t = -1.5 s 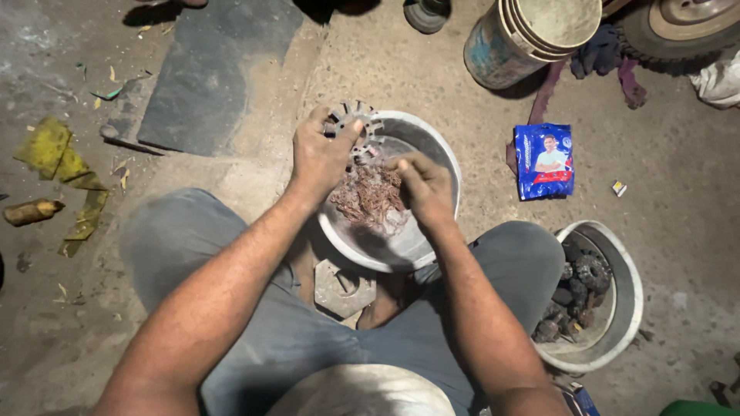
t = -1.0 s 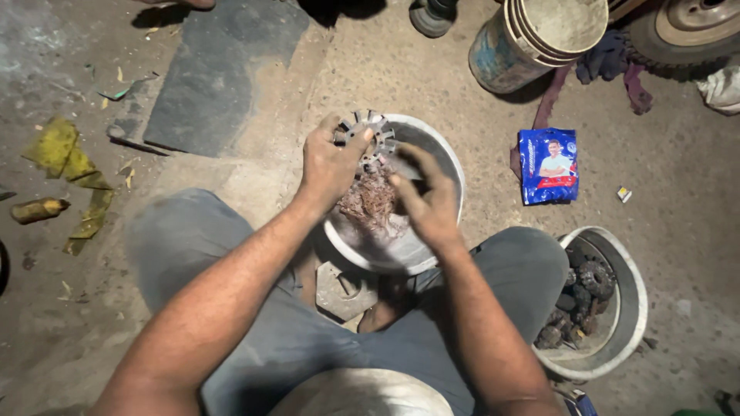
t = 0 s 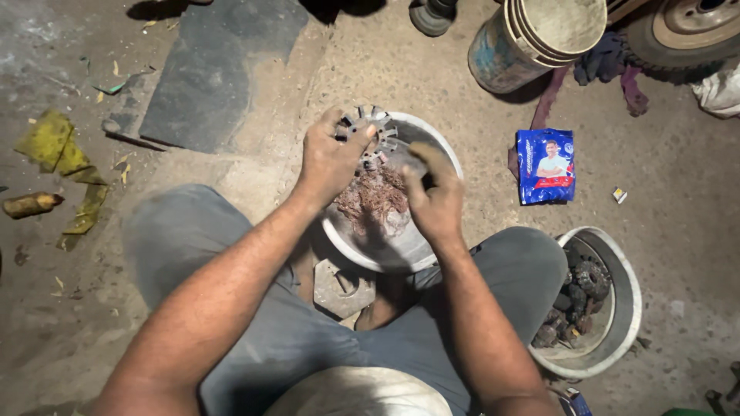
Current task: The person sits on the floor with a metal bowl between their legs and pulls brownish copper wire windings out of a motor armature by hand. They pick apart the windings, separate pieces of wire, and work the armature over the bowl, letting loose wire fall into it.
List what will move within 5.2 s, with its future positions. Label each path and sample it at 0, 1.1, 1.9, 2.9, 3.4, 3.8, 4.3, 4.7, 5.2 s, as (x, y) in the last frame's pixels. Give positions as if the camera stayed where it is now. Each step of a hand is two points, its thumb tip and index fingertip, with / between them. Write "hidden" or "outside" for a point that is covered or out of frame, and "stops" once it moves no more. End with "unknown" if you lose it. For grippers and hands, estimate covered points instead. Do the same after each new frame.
thin copper winding wire: (397, 165) (385, 168) (405, 165) (409, 172) (378, 183) (407, 173) (390, 174) (389, 178) (386, 190)
right hand: (405, 170)/(407, 154) (393, 180)/(397, 157) (416, 170)/(403, 174) (407, 177)/(399, 182) (387, 185)/(381, 187) (409, 178)/(401, 185) (393, 184)/(389, 171) (400, 182)/(392, 183) (389, 197)/(384, 191)

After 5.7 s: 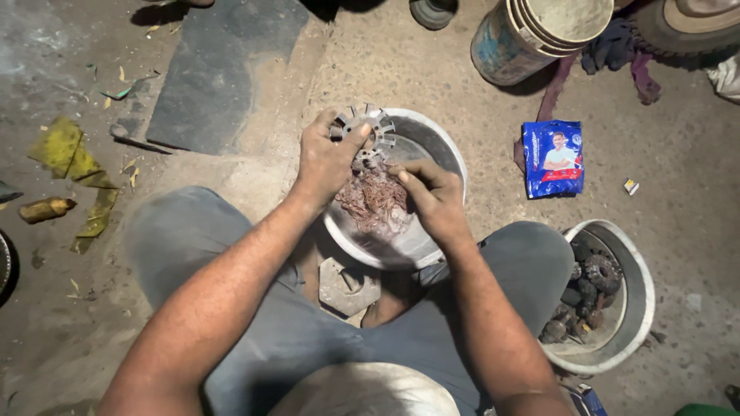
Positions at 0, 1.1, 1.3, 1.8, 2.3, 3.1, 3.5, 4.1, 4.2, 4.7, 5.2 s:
round slotted metal motor armature: (362, 133) (362, 137) (369, 137) (366, 136) (360, 137) (372, 135) (403, 103) (383, 120) (378, 128) (378, 131) (380, 173)
thin copper winding wire: (392, 169) (373, 176) (406, 158) (388, 179) (393, 168) hidden hidden hidden hidden (400, 156) (387, 198)
left hand: (368, 127)/(364, 123) (365, 127)/(357, 127) (371, 130)/(365, 128) (369, 129)/(365, 127) (366, 129)/(361, 122) (387, 114)/(369, 101) (431, 123)/(420, 84) (411, 119)/(399, 94) (398, 121)/(385, 101) (389, 119)/(387, 112) (389, 172)/(377, 161)
right hand: (401, 175)/(394, 172) (381, 181)/(378, 169) (406, 163)/(398, 163) (399, 178)/(396, 169) (395, 172)/(384, 170) (394, 178)/(400, 151) (430, 148)/(423, 132) (409, 152)/(408, 152) (399, 159)/(398, 159) (401, 159)/(399, 162) (396, 197)/(393, 202)

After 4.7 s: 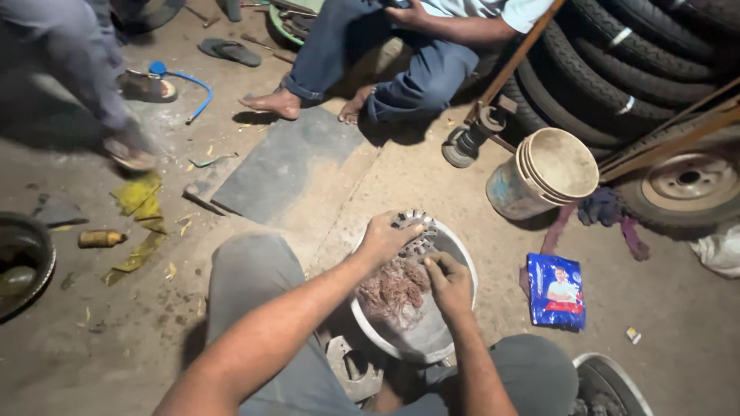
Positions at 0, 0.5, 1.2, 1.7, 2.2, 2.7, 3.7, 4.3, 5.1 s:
round slotted metal motor armature: (412, 233) (407, 267) (400, 272) (374, 278) (387, 287) (383, 287) (402, 243) (400, 239) (400, 254)
thin copper winding wire: (424, 258) (407, 290) hidden hidden hidden (397, 308) (427, 258) (427, 270) (414, 275)
left hand: (422, 226)/(421, 221) (416, 266)/(407, 255) (407, 260)/(402, 263) (389, 277)/(385, 271) (398, 285)/(391, 273) (390, 280)/(390, 272) (412, 247)/(409, 235) (410, 241)/(404, 227) (407, 253)/(395, 236)
right hand: (425, 260)/(422, 262) (415, 291)/(412, 295) (431, 284)/(427, 286) (424, 342)/(436, 329) (349, 415)/(382, 415) (398, 316)/(404, 299) (432, 261)/(428, 260) (435, 274)/(432, 272) (418, 280)/(414, 282)

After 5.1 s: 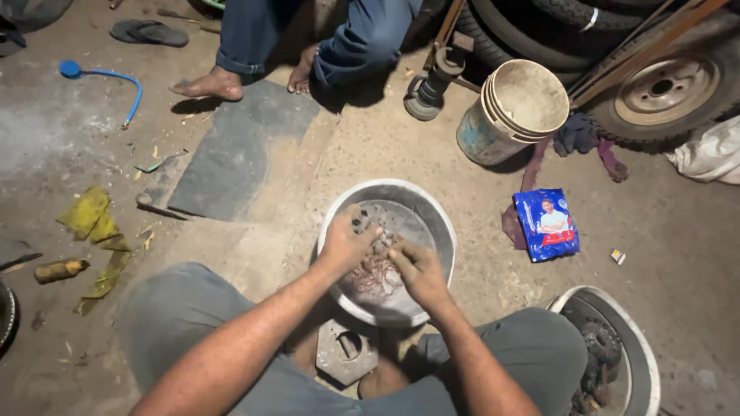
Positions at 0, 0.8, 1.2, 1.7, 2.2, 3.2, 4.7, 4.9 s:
round slotted metal motor armature: (370, 230) (369, 237) (376, 226) (357, 221) (367, 238) (358, 228) (357, 223) (362, 232)
right hand: (393, 254)/(389, 257) (398, 261)/(401, 239) (402, 247)/(404, 244) (398, 263)/(396, 266) (391, 261)/(390, 251) (398, 262)/(393, 266) (399, 259)/(396, 258) (402, 255)/(399, 252)

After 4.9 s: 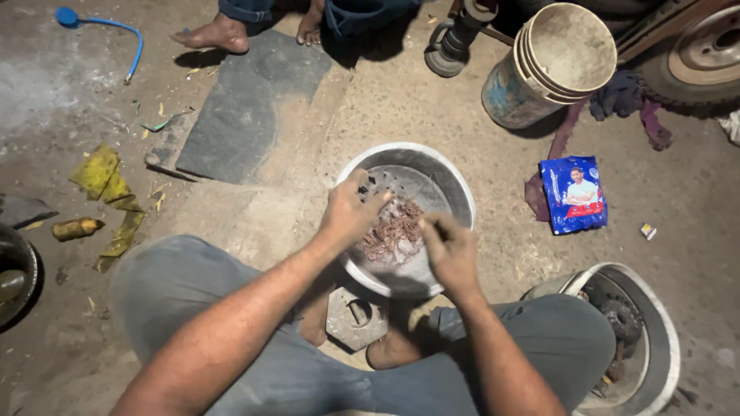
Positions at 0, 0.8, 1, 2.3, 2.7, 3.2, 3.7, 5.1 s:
round slotted metal motor armature: (377, 199) (384, 212) (373, 201) (377, 208) (372, 201) stops
thin copper winding wire: (416, 218) (411, 229) (395, 237) (408, 229) (421, 224) (409, 226) hidden (392, 241)
left hand: (384, 191)/(368, 173) (391, 211)/(378, 192) (381, 202)/(368, 193) (383, 206)/(370, 194) (379, 202)/(367, 188) (382, 205)/(372, 194) (381, 203)/(371, 191) (378, 205)/(367, 191)
right hand: (421, 226)/(417, 223) (412, 233)/(411, 236) (406, 240)/(405, 240) (412, 234)/(410, 236) (427, 229)/(429, 218) (415, 229)/(414, 233) (419, 231)/(430, 207) (404, 237)/(401, 237)

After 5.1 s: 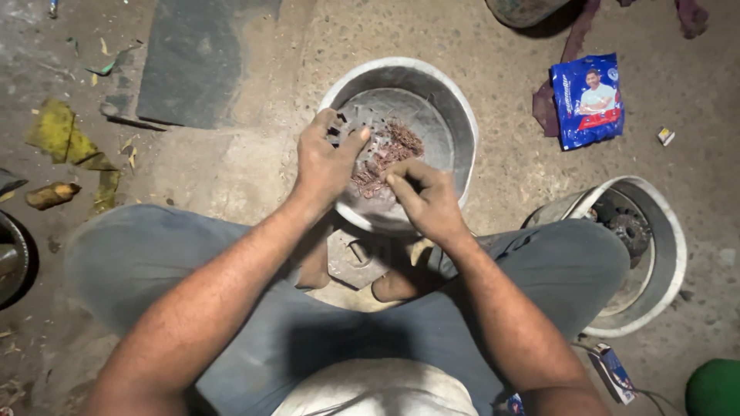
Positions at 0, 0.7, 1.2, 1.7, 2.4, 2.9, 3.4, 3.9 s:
round slotted metal motor armature: (356, 135) (354, 132) (364, 146) (339, 146) (349, 130) (348, 126) (354, 140) (348, 131)
thin copper winding wire: (385, 173) (395, 183) (399, 155) (392, 162) (381, 174) (417, 145) (386, 166) (381, 179)
left hand: (365, 133)/(351, 118) (365, 129)/(348, 116) (368, 143)/(356, 131) (364, 130)/(345, 110) (360, 128)/(346, 115) (355, 123)/(339, 107) (364, 137)/(351, 129) (358, 129)/(344, 116)
right hand: (398, 167)/(395, 167) (403, 176)/(403, 179) (402, 165)/(397, 162) (398, 169)/(396, 161) (398, 166)/(393, 164) (418, 161)/(412, 158) (392, 170)/(389, 161) (398, 169)/(397, 171)

